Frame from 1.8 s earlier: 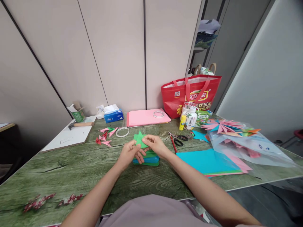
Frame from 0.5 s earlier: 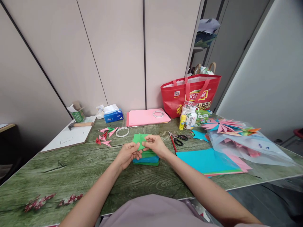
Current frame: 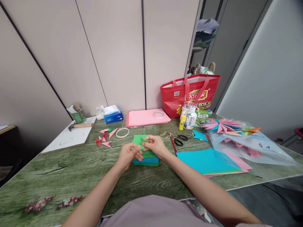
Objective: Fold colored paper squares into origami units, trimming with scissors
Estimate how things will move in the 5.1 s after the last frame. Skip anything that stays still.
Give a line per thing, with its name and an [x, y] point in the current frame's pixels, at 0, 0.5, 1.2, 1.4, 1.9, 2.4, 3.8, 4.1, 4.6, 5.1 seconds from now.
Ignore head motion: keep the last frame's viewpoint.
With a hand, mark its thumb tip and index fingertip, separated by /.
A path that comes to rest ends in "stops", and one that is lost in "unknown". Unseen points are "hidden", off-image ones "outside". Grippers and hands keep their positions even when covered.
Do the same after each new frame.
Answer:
left hand: [143, 146]/[141, 151] [140, 144]/[140, 147] [143, 147]/[140, 148] [141, 144]/[140, 147] [141, 145]/[139, 151] [142, 144]/[141, 146] [139, 146]/[138, 144] [141, 147]/[139, 144] [140, 145]/[140, 148] [139, 144]/[137, 143]

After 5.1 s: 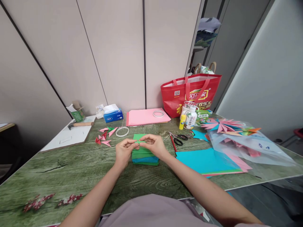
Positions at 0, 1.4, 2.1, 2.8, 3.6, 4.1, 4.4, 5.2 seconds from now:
left hand: [139, 143]/[137, 142] [140, 145]/[138, 135] [139, 146]/[138, 137] [139, 146]/[139, 135] [139, 143]/[136, 136] [139, 143]/[137, 139] [135, 140]/[134, 137] [139, 144]/[143, 146]

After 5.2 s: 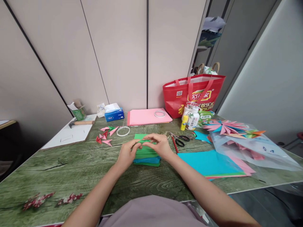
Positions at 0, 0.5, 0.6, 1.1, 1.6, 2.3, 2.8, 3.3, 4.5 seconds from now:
small green origami unit: [142, 142] [143, 140] [143, 139] [143, 141] [143, 144] [144, 142] [112, 133] [101, 138] [101, 138]
green paper sheet: [139, 136] [139, 136] [139, 136] [139, 136] [139, 136] [139, 136] [139, 136] [142, 145] [143, 148]
left hand: [141, 144]/[144, 146] [142, 144]/[144, 149] [142, 143]/[143, 148] [145, 146]/[145, 150] [146, 149]/[146, 152] [146, 146]/[144, 153] [120, 131]/[121, 135] [140, 151]/[139, 140] [135, 151]/[141, 141]
right hand: [144, 144]/[144, 140] [145, 143]/[145, 138] [146, 142]/[146, 136] [147, 139]/[147, 139] [142, 147]/[143, 144] [148, 135]/[149, 138] [144, 147]/[144, 139] [143, 150]/[143, 144] [145, 145]/[141, 143]

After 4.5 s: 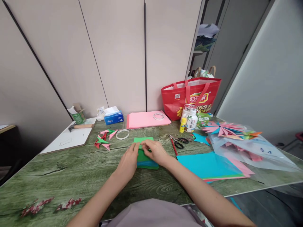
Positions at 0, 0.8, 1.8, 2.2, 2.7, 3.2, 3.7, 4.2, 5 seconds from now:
green paper sheet: [142, 151] [141, 146] [137, 144] [137, 145] [137, 146] [137, 146] stops
left hand: [135, 154]/[140, 144] [136, 150]/[130, 141] [136, 147]/[129, 136] [136, 147]/[133, 140] stops
right hand: [145, 149]/[140, 146] [143, 150]/[144, 149] [140, 151]/[142, 135] [142, 150]/[142, 137] [142, 149]/[142, 139] [142, 147]/[140, 140] stops

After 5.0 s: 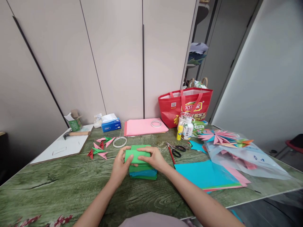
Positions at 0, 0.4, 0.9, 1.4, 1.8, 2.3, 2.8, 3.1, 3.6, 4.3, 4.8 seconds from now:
left hand: [135, 155]/[132, 149] [135, 155]/[131, 150] [134, 154]/[131, 149] [133, 154]/[131, 150] [133, 154]/[132, 150] [134, 155]/[133, 151] [134, 154]/[133, 151] [134, 154]/[134, 150] [134, 154]/[134, 151] [132, 153]/[131, 147] [136, 156]/[137, 153]
right hand: [138, 158]/[137, 150] [139, 158]/[137, 150] [139, 158]/[137, 149] [139, 158]/[137, 150] [139, 158]/[138, 150] [138, 159]/[137, 149] [138, 159]/[137, 151] [138, 159]/[137, 152] [139, 158]/[140, 150] [142, 153]/[144, 152] [141, 153]/[143, 151]

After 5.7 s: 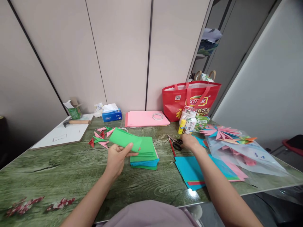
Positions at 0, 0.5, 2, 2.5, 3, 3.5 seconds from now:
black-handled scissors: [176, 143] [177, 143] [147, 153] stops
left hand: [135, 146]/[126, 152] [133, 144]/[130, 145] stops
right hand: [183, 145]/[182, 142] [179, 144]/[180, 142] [147, 162]/[144, 159] stops

